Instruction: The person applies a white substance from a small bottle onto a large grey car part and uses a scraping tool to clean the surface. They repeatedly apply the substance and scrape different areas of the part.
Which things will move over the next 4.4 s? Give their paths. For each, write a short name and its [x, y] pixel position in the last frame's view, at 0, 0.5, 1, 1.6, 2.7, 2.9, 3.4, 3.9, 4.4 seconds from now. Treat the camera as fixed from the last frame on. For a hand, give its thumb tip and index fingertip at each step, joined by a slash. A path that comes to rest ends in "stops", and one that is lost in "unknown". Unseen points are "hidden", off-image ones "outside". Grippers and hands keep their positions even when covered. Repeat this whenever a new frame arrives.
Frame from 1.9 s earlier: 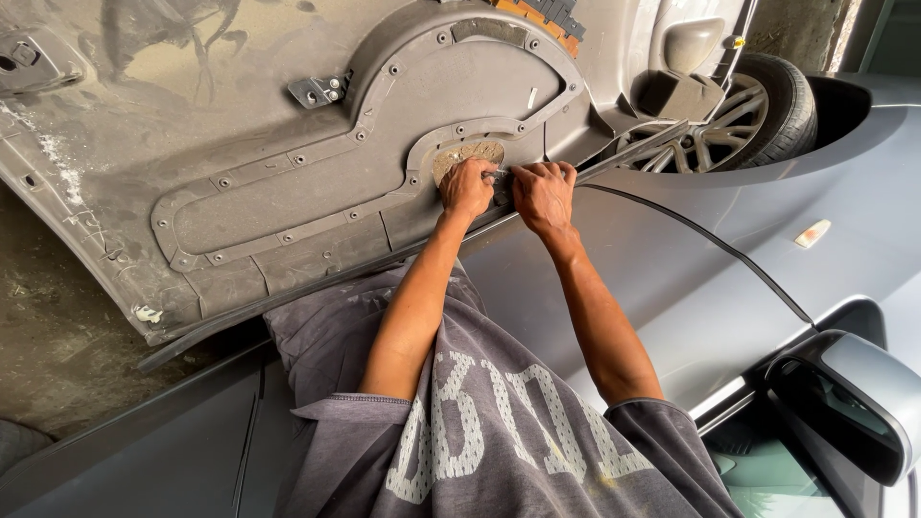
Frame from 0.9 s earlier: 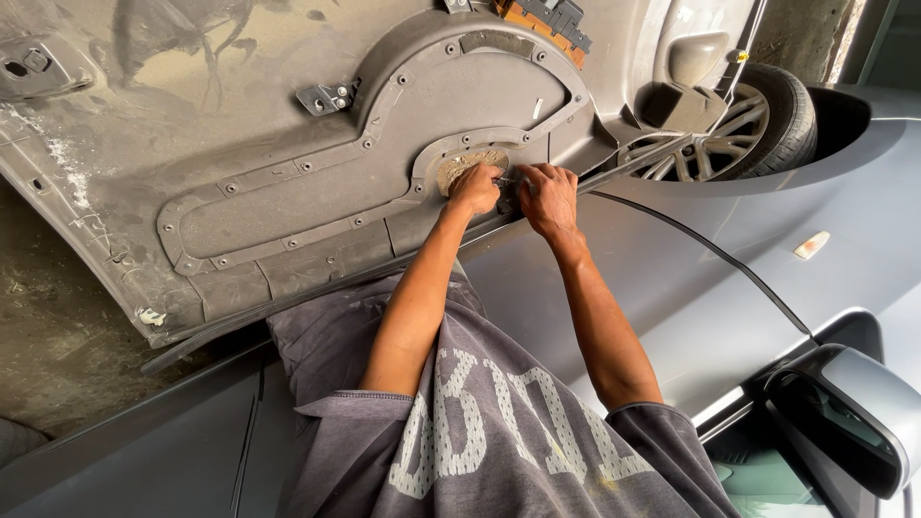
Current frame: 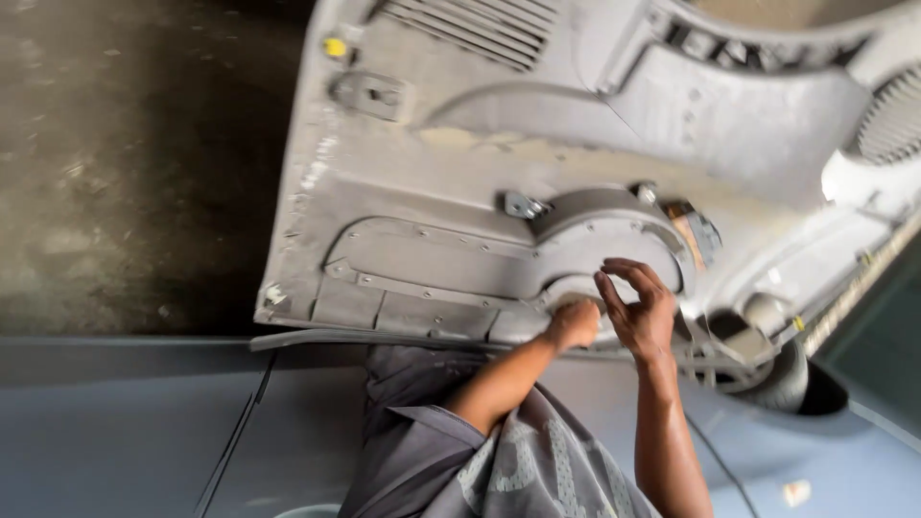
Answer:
small white squeeze bottle: hidden hidden hidden outside outside [222, 24] [622, 356] [732, 325] [735, 300]
left hand: [593, 328]/[589, 327] [565, 294]/[570, 295] [561, 295]/[572, 288] [368, 123]/[375, 116] outside [284, 75]/[265, 39] [604, 355]/[619, 325] [625, 304]/[632, 278] [617, 289]/[630, 274]
right hand: [603, 273]/[606, 265] [632, 318]/[639, 314] [625, 324]/[629, 319] [483, 228]/[488, 218] [428, 219]/[433, 214] [441, 226]/[442, 219] [615, 333]/[600, 320] [731, 321]/[719, 309] [726, 294]/[723, 282]

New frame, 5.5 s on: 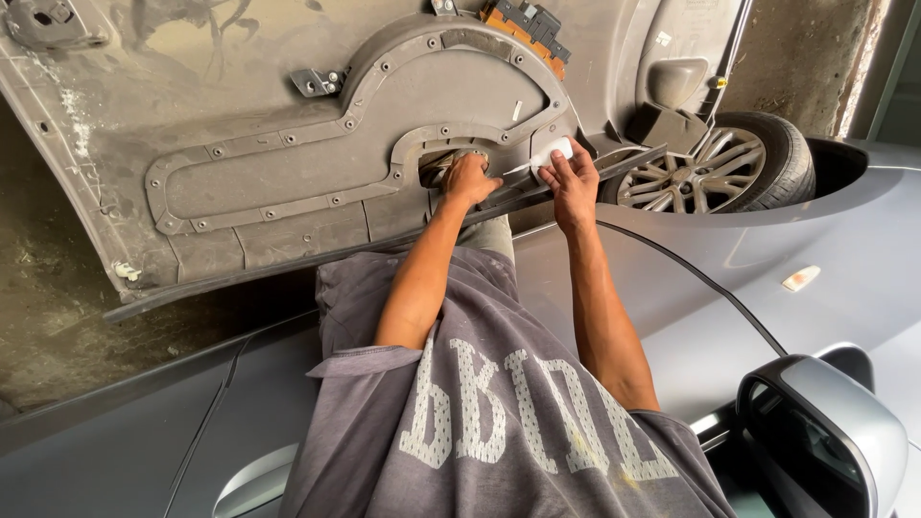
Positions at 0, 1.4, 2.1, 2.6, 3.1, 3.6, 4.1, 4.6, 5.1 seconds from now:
small white squeeze bottle: [551, 157] [549, 152] [538, 151] stops
left hand: [501, 183]/[485, 173] [489, 172]/[486, 174] [471, 185]/[493, 164] stops
right hand: [558, 151]/[563, 138] [554, 150]/[562, 136] [528, 156]/[545, 138] stops

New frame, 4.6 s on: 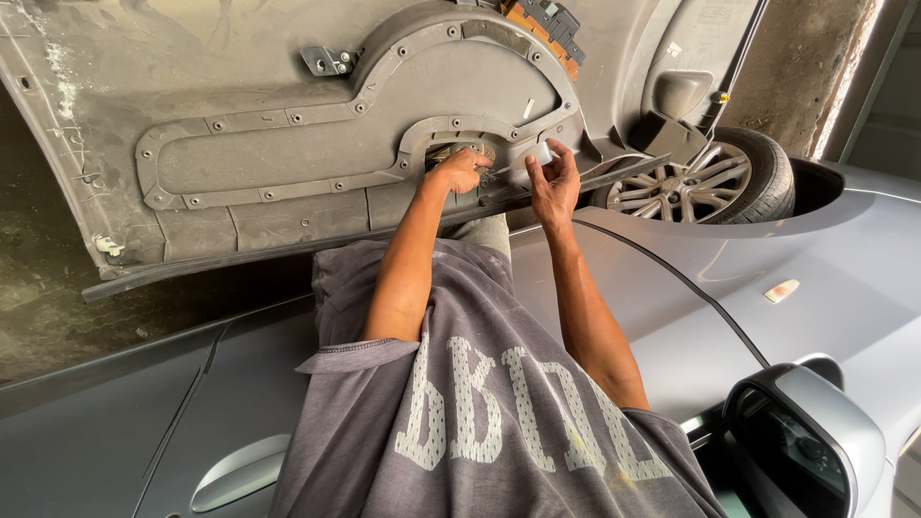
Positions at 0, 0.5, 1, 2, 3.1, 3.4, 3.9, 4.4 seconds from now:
small white squeeze bottle: [543, 152] [544, 151] [545, 151] [547, 156] [580, 189] [579, 206] stops
right hand: [529, 157]/[547, 142] [529, 157]/[547, 141] [532, 159]/[550, 142] [533, 162]/[553, 145] [593, 184]/[581, 180] [591, 202]/[579, 199] stops

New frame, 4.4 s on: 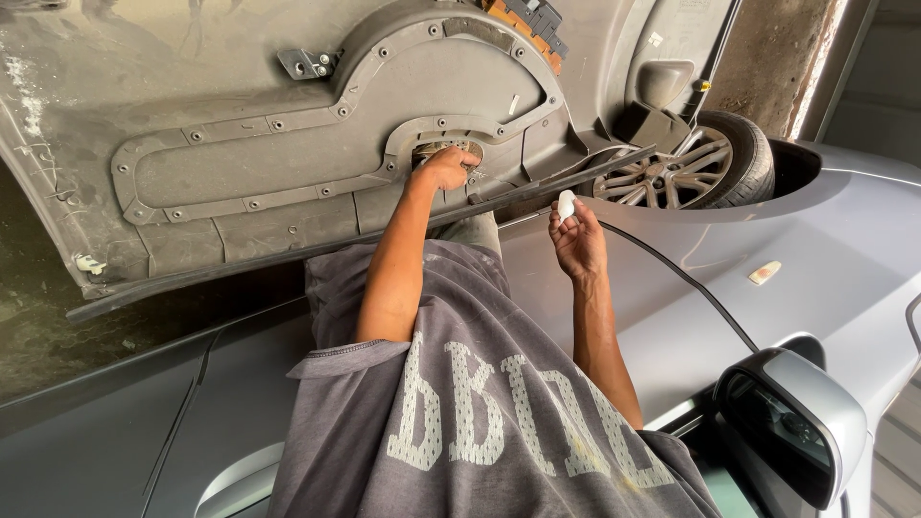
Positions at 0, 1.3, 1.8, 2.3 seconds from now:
small white squeeze bottle: [566, 206] [566, 204] [559, 196] [419, 167]
left hand: [451, 177]/[479, 161] [455, 174]/[482, 159] [468, 194]/[476, 166] [393, 217]/[385, 179]
right hand: [579, 200]/[567, 197] [579, 201]/[568, 194] [573, 195]/[560, 189] [435, 165]/[422, 157]

